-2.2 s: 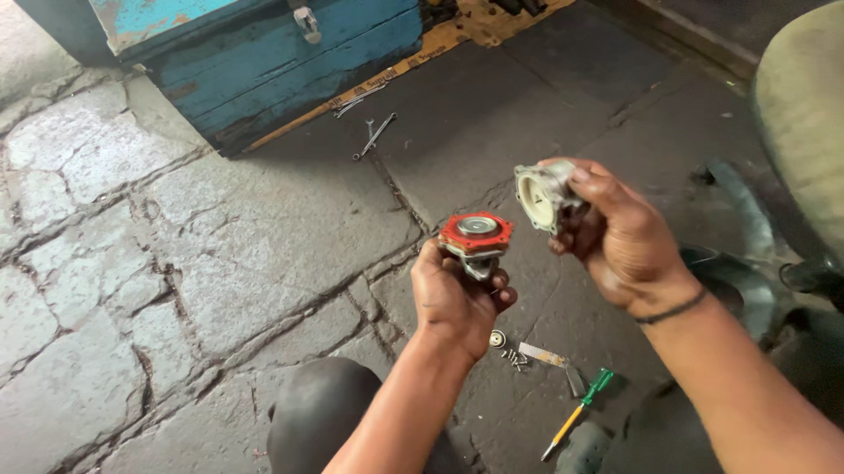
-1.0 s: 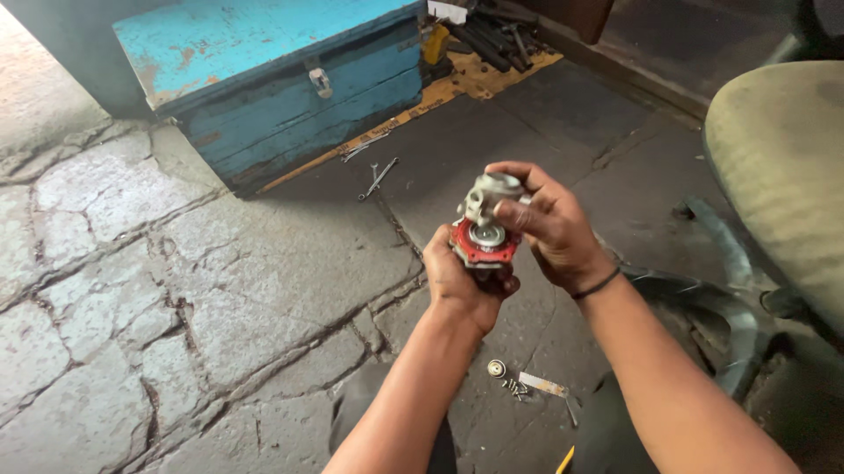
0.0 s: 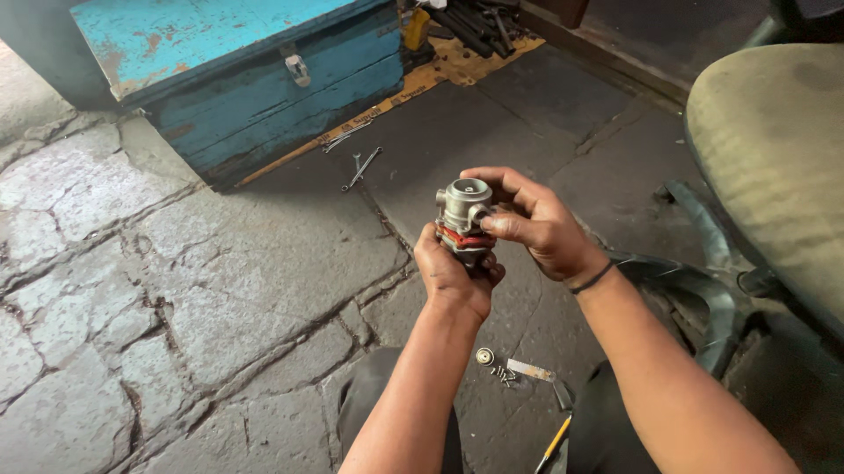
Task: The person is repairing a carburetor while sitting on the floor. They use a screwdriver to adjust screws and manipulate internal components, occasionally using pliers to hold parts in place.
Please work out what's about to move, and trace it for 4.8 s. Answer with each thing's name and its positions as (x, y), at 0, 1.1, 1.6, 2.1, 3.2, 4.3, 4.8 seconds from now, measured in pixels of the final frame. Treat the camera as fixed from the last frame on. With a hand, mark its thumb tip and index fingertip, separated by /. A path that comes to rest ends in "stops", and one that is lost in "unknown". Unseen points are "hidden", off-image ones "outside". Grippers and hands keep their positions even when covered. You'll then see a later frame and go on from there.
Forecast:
carburetor body with red diaphragm and lever: (467, 245) (465, 242) (469, 242) (468, 240) (458, 241) (450, 228) (450, 236)
left hand: (437, 222)/(468, 224) (435, 218)/(465, 218) (440, 219)/(471, 220) (438, 218)/(470, 220) (433, 218)/(462, 218) (423, 196)/(482, 190) (427, 204)/(470, 193)
right hand: (489, 223)/(466, 176) (491, 215)/(467, 174) (498, 218)/(470, 171) (491, 215)/(473, 170) (488, 244)/(455, 171) (473, 249)/(466, 161) (471, 256)/(459, 171)

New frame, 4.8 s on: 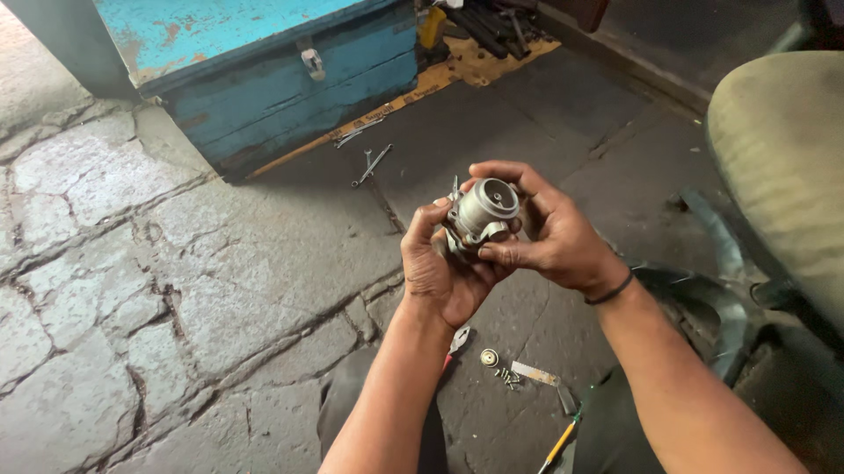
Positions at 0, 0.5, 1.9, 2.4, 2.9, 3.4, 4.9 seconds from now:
carburetor body with red diaphragm and lever: (463, 234) (451, 229) (447, 245) (442, 246) (445, 252) (447, 269) (435, 259)
silver cylindrical carburetor cover: (487, 211) (483, 215) (501, 255) (496, 254) (499, 263) (506, 289) (490, 276)
left hand: (441, 201)/(484, 192) (437, 203)/(472, 190) (474, 266)/(457, 217) (473, 272)/(451, 217) (477, 284)/(454, 220) (472, 315)/(452, 221) (468, 298)/(444, 224)
right hand: (484, 255)/(475, 169) (470, 269)/(472, 174) (472, 307)/(490, 206) (468, 308)/(486, 206) (477, 314)/(479, 229) (476, 326)/(487, 248) (459, 320)/(477, 236)

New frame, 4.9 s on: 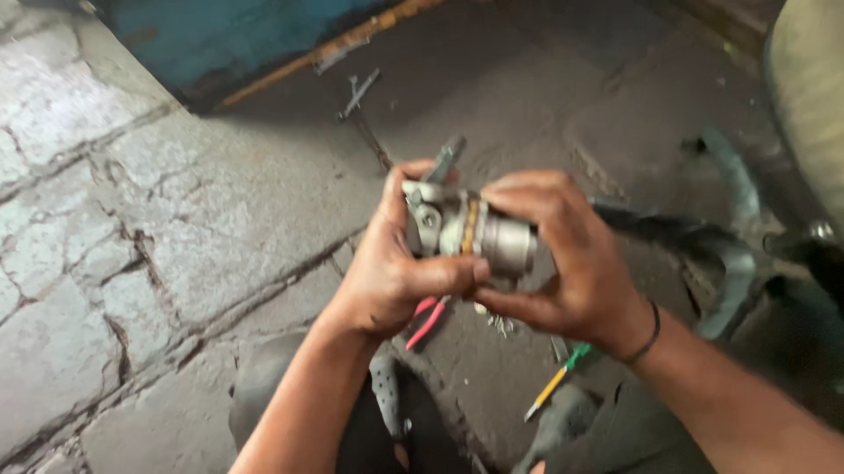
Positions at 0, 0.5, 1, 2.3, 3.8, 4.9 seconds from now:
carburetor body with red diaphragm and lever: (438, 221) (383, 187) (394, 187) (410, 214) (458, 258) (450, 251)
silver cylindrical carburetor cover: (506, 244) (452, 194) (462, 189) (484, 226) (524, 304) (513, 276)
small metal screw: hidden hidden hidden (540, 214) (517, 272) (506, 260)
left hand: (478, 270)/(449, 176) (431, 213)/(391, 159) (442, 204)/(402, 161) (453, 261)/(419, 177) (493, 337)/(470, 207) (502, 307)/(459, 200)
right hand: (467, 294)/(493, 195) (513, 292)/(518, 280) (520, 323)/(528, 316) (543, 221)/(539, 219) (541, 279)/(530, 265) (513, 285)/(521, 255)

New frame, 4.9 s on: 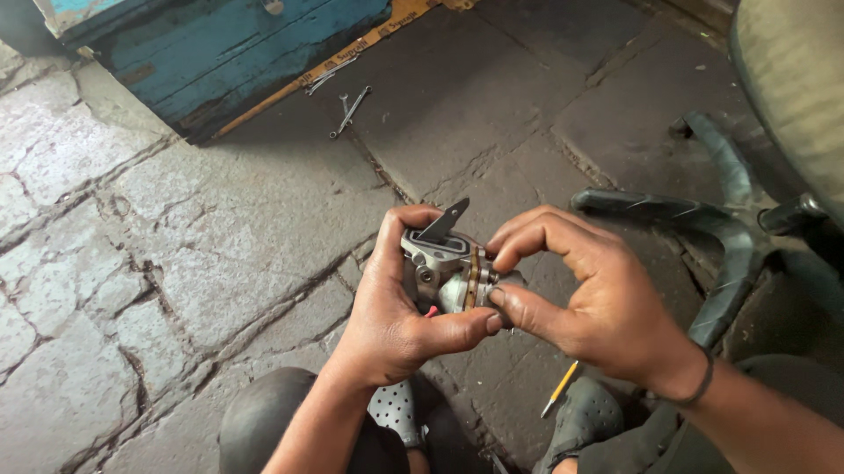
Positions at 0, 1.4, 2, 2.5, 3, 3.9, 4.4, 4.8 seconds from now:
carburetor body with red diaphragm and lever: (439, 270) (442, 261) (447, 260) (449, 267) (448, 264) (418, 257) (415, 252) (406, 237)
silver cylindrical carburetor cover: (502, 290) (494, 279) (501, 274) (503, 286) (502, 283) (482, 274) (473, 270) (468, 256)
small metal screw: (493, 275) (488, 260) (498, 262) (496, 267) (495, 263) (473, 252) (461, 250) (453, 232)
screwdriver with green handle and yellow shaft: (571, 371) (571, 371) (571, 371) (571, 371) (571, 371) (571, 371) (559, 383) (586, 280)
left hand: (493, 321)/(445, 219) (495, 299)/(446, 220) (501, 303)/(449, 214) (497, 307)/(450, 216) (497, 305)/(448, 216) (469, 291)/(425, 220) (461, 277)/(420, 220) (454, 264)/(411, 206)
right hand: (502, 299)/(507, 269) (499, 267)/(505, 251) (504, 280)/(503, 258) (510, 279)/(512, 261) (509, 273)/(513, 256) (610, 281)/(600, 276) (571, 378)/(563, 374) (595, 296)/(594, 287)

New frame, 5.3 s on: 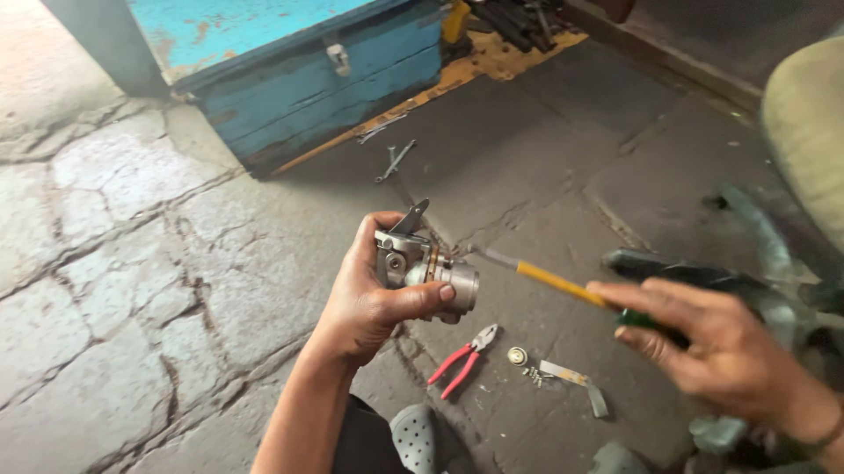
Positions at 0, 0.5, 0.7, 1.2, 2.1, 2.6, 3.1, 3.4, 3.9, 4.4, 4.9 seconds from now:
carburetor body with red diaphragm and lever: (404, 259) (417, 263) (420, 262) (421, 264) (417, 266) (419, 272) (414, 266) (421, 261) (420, 280) stops
silver cylindrical carburetor cover: (458, 284) (468, 293) (471, 290) (468, 294) (466, 297) (466, 306) (462, 299) (467, 294) (462, 317) stops
small metal screw: (447, 261) (460, 267) (461, 265) (461, 270) (457, 272) (457, 280) (451, 272) (459, 266) (456, 290) stops
screwdriver with green handle and yellow shaft: (580, 292) (576, 306) (577, 300) (573, 319) (575, 310) (578, 326) (575, 310) (584, 303) (576, 331) (582, 318) (569, 343)
left hand: (447, 284)/(415, 225) (463, 295)/(427, 230) (466, 293)/(429, 229) (467, 299)/(428, 233) (457, 291)/(426, 239) (456, 298)/(427, 242) (451, 289)/(424, 234) (453, 284)/(427, 235) (449, 306)/(425, 249) (453, 301)/(426, 252) (455, 306)/(432, 253)
right hand: (624, 340)/(596, 286) (617, 354)/(588, 298) (621, 343)/(594, 294) (615, 344)/(594, 311) (613, 346)/(630, 321) (626, 366)/(632, 340) (628, 326)/(619, 331) (627, 333)/(644, 312) (619, 354)/(613, 376) (612, 346)/(636, 326) (613, 358)/(605, 368)

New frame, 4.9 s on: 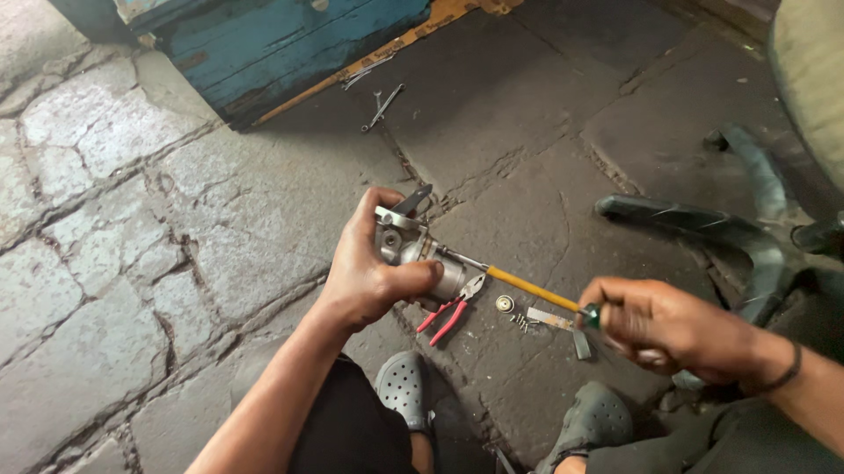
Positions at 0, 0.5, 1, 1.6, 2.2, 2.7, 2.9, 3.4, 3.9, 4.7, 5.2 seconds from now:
carburetor body with red diaphragm and lever: (398, 240) (386, 227) (381, 227) (383, 223) (382, 215) (380, 218) stops
silver cylindrical carburetor cover: (444, 275) (441, 270) (434, 272) (437, 266) (438, 261) (438, 265) (437, 260) (438, 260) (434, 271) (434, 264) (438, 264)
small metal screw: (439, 249) (435, 241) (428, 246) (431, 239) (432, 232) (433, 235) (431, 231) (431, 232) (430, 244) (426, 235) (432, 235)
screwdriver with green handle and yellow shaft: (554, 299) (557, 280) (554, 288) (551, 282) (549, 278) (549, 289) (546, 276) (551, 271) (548, 296) (549, 273) (550, 275)
left hand: (435, 265)/(411, 210) (414, 222)/(400, 206) (403, 203)/(395, 209) (410, 200)/(397, 203) (408, 195)/(394, 196) (409, 194)/(395, 195) (404, 193)/(391, 195) (404, 192)/(394, 195) (410, 206)/(397, 199) (400, 198)/(388, 195) (401, 200)/(393, 198)
right hand: (600, 313)/(593, 323) (592, 316)/(612, 286) (593, 322)/(614, 292) (579, 327)/(605, 304) (582, 323)/(599, 300) (586, 318)/(580, 307) (579, 321)/(596, 295) (588, 315)/(604, 290) (596, 299)/(589, 340) (581, 310)/(591, 264) (590, 308)/(590, 278)

